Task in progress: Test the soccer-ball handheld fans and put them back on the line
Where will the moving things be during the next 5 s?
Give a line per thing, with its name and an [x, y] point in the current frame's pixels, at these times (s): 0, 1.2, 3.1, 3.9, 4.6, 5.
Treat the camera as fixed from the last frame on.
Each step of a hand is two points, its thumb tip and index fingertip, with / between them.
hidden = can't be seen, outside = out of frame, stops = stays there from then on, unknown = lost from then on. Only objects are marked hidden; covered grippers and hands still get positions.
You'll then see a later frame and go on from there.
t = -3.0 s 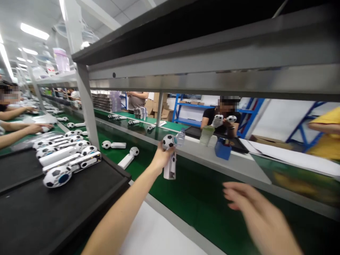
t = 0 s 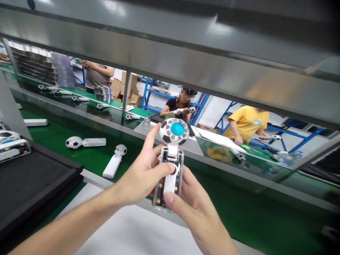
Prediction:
soccer-ball handheld fan: [170, 164] [172, 166] [206, 173] [165, 176] stops
soccer-ball handheld fan: [115, 161] [115, 161] [142, 137] [139, 126] [148, 135] [160, 149]
soccer-ball handheld fan: [85, 142] [85, 142] [85, 142] [135, 148] [170, 152] [199, 165]
left hand: [175, 164]/[161, 124] [172, 156]/[162, 124] [146, 131]/[146, 133] [149, 131]/[148, 120] [156, 148]/[159, 133] [170, 164]/[170, 146]
right hand: [167, 186]/[164, 158] [168, 180]/[168, 161] [196, 168]/[199, 167] unknown

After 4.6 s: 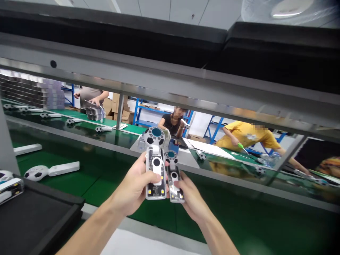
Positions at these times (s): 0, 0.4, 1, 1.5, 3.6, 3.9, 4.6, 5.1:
soccer-ball handheld fan: [155, 163] [178, 173] [188, 179] [194, 178] [135, 183] [182, 190] [155, 191] [162, 200]
soccer-ball handheld fan: [174, 176] [208, 185] [217, 185] [219, 184] hidden [218, 206] [182, 207] [188, 211]
soccer-ball handheld fan: [52, 171] [52, 171] [52, 171] [52, 171] [52, 171] [52, 171] [52, 171] [121, 190]
left hand: [164, 175]/[163, 159] [177, 189]/[174, 170] [181, 197]/[178, 173] [186, 204]/[179, 173] [141, 165]/[136, 168] [160, 182]/[160, 185] [155, 186]/[149, 179] [134, 190]/[133, 180]
right hand: [172, 180]/[171, 170] [197, 193]/[191, 171] [216, 196]/[195, 177] [207, 204]/[198, 168] unknown

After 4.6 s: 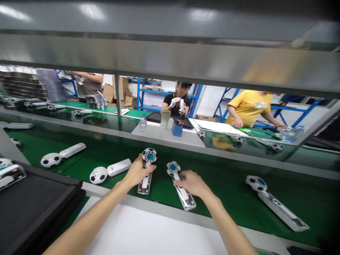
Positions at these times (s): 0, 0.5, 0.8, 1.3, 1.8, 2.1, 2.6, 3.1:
soccer-ball handheld fan: [147, 171] [153, 180] stops
soccer-ball handheld fan: [181, 185] [188, 187] [188, 188] [190, 190] [194, 194] stops
soccer-ball handheld fan: [109, 171] [115, 171] [137, 181] [157, 164] [141, 185] [148, 175] [163, 178] [171, 180]
soccer-ball handheld fan: [63, 154] [63, 154] [63, 154] [63, 154] [63, 154] [63, 154] [63, 154] [95, 166]
left hand: [154, 166]/[149, 160] [135, 170]/[134, 161] [151, 182]/[156, 162] [154, 172]/[153, 154] [144, 138]/[145, 152] [129, 138]/[133, 143] [116, 154]/[114, 146] [115, 159]/[112, 150]
right hand: [174, 179]/[179, 183] [186, 180]/[190, 180] [166, 183]/[161, 162] [173, 170]/[175, 163] [153, 193]/[149, 183] [159, 185]/[157, 173] [165, 193]/[160, 167] [170, 203]/[164, 159]

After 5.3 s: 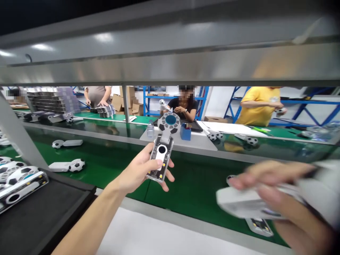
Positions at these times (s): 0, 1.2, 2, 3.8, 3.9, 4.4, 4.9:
soccer-ball handheld fan: [282, 198] hidden hidden [257, 206] stops
soccer-ball handheld fan: [164, 147] [195, 180] [194, 179] [121, 181] [148, 175] [158, 175] [160, 171]
left hand: [164, 159]/[165, 150] [207, 212]/[196, 165] [208, 203]/[199, 167] [150, 164]/[151, 163] [166, 168]/[159, 165] [174, 165]/[169, 164] [175, 167]/[168, 168]
right hand: [240, 175]/[243, 175] [201, 176]/[190, 164] [196, 184]/[190, 167] [172, 214]/[166, 187] [163, 227]/[158, 192] [157, 208]/[154, 184] [157, 207]/[156, 186]

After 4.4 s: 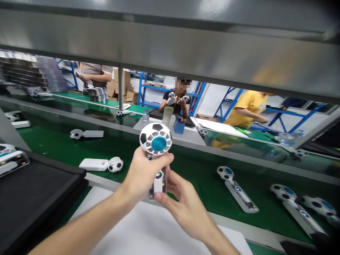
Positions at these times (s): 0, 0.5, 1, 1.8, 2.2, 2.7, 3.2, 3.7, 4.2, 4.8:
soccer-ball handheld fan: [158, 161] [160, 158] [159, 163] [180, 163] [183, 160] [183, 157] [194, 157] [191, 152] [147, 157] [147, 164]
soccer-ball handheld fan: [102, 164] [102, 164] [102, 164] [102, 164] [102, 164] [102, 164] [102, 164] [102, 164] [160, 185] [191, 175]
left hand: [174, 153]/[167, 153] [174, 155]/[166, 156] [175, 150]/[168, 154] [144, 184]/[145, 166] [146, 187]/[148, 167] [189, 169]/[185, 151] [192, 179]/[188, 150] [189, 170]/[185, 151] [149, 153]/[146, 156] [144, 157]/[141, 155]
right hand: [153, 192]/[150, 170] [152, 191]/[152, 173] [156, 187]/[154, 167] [183, 159]/[179, 166] [185, 156]/[179, 163] [185, 161]/[185, 152] [183, 171]/[186, 155] [182, 165]/[182, 151] [177, 195]/[169, 180] [187, 168]/[191, 160]

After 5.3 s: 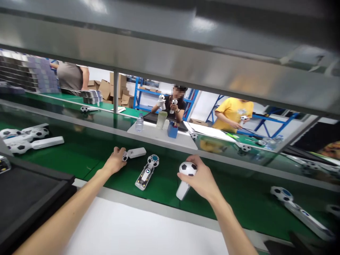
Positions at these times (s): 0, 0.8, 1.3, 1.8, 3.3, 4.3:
soccer-ball handheld fan: [185, 179] [184, 183] [175, 201] [157, 197] [180, 179] [184, 171]
soccer-ball handheld fan: [132, 154] [132, 154] [135, 153] hidden [156, 156] [147, 131]
left hand: [127, 159]/[125, 151] [133, 156]/[131, 144] [141, 152]/[140, 150] unknown
right hand: [180, 172]/[186, 163] [178, 187]/[189, 167] [179, 193]/[181, 172] [148, 201]/[157, 182] [185, 167]/[182, 168] [193, 170]/[186, 168]

